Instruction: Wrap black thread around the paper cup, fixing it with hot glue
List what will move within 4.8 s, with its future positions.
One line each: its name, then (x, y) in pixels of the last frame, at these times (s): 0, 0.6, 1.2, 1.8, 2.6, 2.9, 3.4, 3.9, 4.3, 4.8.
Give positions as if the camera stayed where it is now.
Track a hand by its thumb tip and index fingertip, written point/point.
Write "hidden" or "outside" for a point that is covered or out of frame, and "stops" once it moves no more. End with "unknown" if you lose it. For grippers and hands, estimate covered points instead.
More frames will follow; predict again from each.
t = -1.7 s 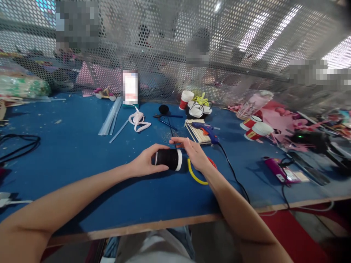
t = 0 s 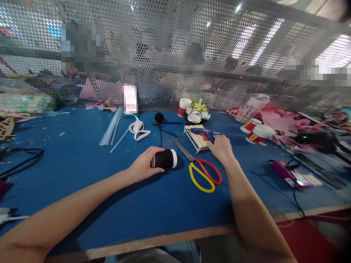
blue hot glue gun: (207, 134) (203, 126) (188, 148) (187, 155) (185, 158) (186, 158) (186, 159) (186, 157) (187, 155) (189, 155)
left hand: (164, 170)/(166, 151) (162, 169)/(167, 153) (159, 164)/(160, 149) (159, 161)/(159, 149) (158, 161)/(158, 148) (158, 161)/(158, 147) (158, 160)/(158, 147) (159, 163)/(158, 148) (159, 168)/(161, 150) (159, 171)/(162, 153)
right hand: (208, 141)/(211, 139) (198, 138)/(202, 138) (188, 158)/(192, 160) (188, 164)/(197, 171) (188, 165)/(192, 169) (188, 166)/(192, 169) (188, 167)/(189, 165) (188, 166)/(192, 166) (189, 162)/(192, 164) (190, 164)/(197, 168)

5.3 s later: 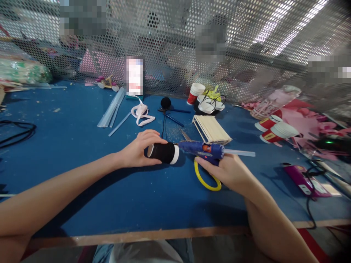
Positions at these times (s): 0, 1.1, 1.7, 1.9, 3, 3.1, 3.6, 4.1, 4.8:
paper cup wrapped in black thread: (165, 153) (163, 149) (162, 147) (163, 148) (162, 147) (162, 147) (162, 148) (162, 147) (162, 143)
blue hot glue gun: (205, 150) (206, 154) (202, 156) (206, 154) (204, 152) (203, 153) (205, 151) (209, 145) (214, 122)
left hand: (161, 162)/(167, 144) (162, 157)/(164, 140) (162, 152)/(162, 137) (162, 155)/(163, 138) (163, 151)/(161, 137) (163, 149)/(161, 137) (162, 151)/(161, 137) (162, 151)/(161, 136) (162, 151)/(163, 133)
right hand: (199, 158)/(202, 162) (201, 161)/(199, 162) (200, 163)/(196, 164) (198, 161)/(200, 161) (196, 161)/(204, 170) (196, 161)/(201, 166) (197, 159)/(202, 166) (200, 155)/(203, 161) (214, 125)/(220, 128)

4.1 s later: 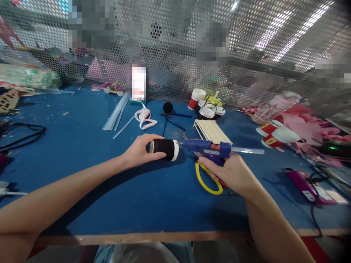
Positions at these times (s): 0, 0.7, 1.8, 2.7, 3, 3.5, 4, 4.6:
paper cup wrapped in black thread: (165, 150) (165, 146) (169, 153) (171, 158) (171, 158) (170, 157) stops
blue hot glue gun: (210, 149) (215, 126) (219, 134) stops
left hand: (164, 154)/(163, 139) (164, 154)/(166, 137) (167, 162)/(167, 137) (167, 169)/(169, 146) (167, 171)/(170, 146) (167, 170)/(170, 145) (166, 164)/(169, 142) (167, 165)/(170, 144)
right hand: (201, 158)/(204, 164) (215, 129)/(221, 132) (180, 140)/(179, 136) (180, 139)/(180, 136) (180, 141)/(178, 139) (178, 143)/(177, 141) (187, 140)/(184, 149) (188, 143)/(183, 143)

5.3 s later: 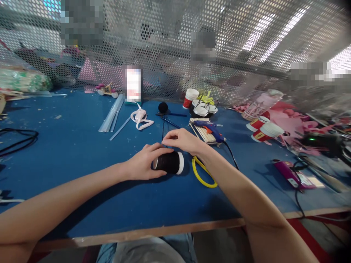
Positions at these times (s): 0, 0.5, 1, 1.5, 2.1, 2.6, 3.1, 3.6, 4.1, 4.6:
paper cup wrapped in black thread: (169, 163) (166, 155) (165, 153) (164, 150) stops
blue hot glue gun: (213, 130) (213, 129) (224, 117) (204, 146) (203, 149) (203, 149) (203, 152) (203, 153) (203, 157) (204, 154)
left hand: (165, 172)/(173, 151) (161, 164)/(169, 144) (160, 161)/(168, 143) (159, 158)/(166, 141) (159, 158)/(166, 141) (160, 159)/(166, 141) stops
right hand: (163, 142)/(163, 144) (214, 131)/(215, 131) (216, 129)/(220, 127) (196, 154)/(197, 155) (200, 159)/(195, 159) (200, 161)/(194, 160) (199, 159)/(197, 159) (200, 160)/(198, 160) (199, 163)/(199, 163) (200, 161)/(198, 160)

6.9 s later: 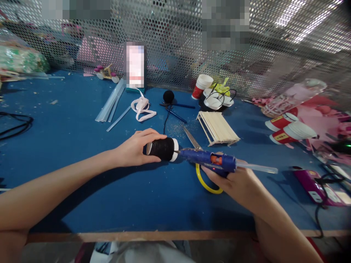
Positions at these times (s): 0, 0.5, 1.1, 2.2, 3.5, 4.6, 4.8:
paper cup wrapped in black thread: (163, 149) (164, 147) (164, 144) (169, 161) (169, 162) (167, 146) (165, 146)
blue hot glue gun: (212, 159) (209, 162) (235, 120) (228, 130) stops
left hand: (160, 159)/(167, 137) (161, 157)/(166, 136) (161, 156)/(165, 133) (163, 173)/(168, 150) (163, 173)/(167, 148) (162, 157)/(161, 134) (162, 153)/(160, 135)
right hand: (208, 167)/(204, 167) (207, 169)/(208, 174) (227, 128)/(232, 135) (171, 143)/(167, 142) (182, 138)/(187, 144) (186, 136)/(183, 150) (178, 144)/(177, 151)

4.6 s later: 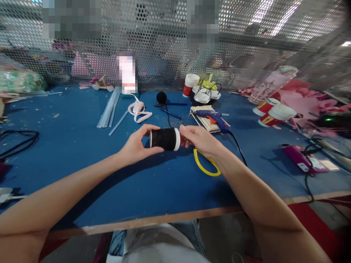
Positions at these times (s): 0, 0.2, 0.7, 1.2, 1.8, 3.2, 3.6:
paper cup wrapped in black thread: (165, 139) (164, 139) (165, 139) (163, 142) (167, 156) (162, 145) (161, 141)
blue hot glue gun: (216, 118) (216, 118) (216, 118) (216, 118) (216, 118) (206, 113) (206, 126)
left hand: (163, 149)/(159, 130) (162, 146)/(158, 131) (163, 149)/(159, 131) (163, 150)/(162, 132) (165, 166)/(171, 136) (158, 153)/(164, 136) (157, 150)/(162, 133)
right hand: (180, 127)/(180, 141) (175, 135)/(175, 143) (177, 132)/(175, 137) (183, 124)/(177, 124) (165, 113)/(156, 125) (202, 130)/(201, 128) (196, 138)/(197, 142)

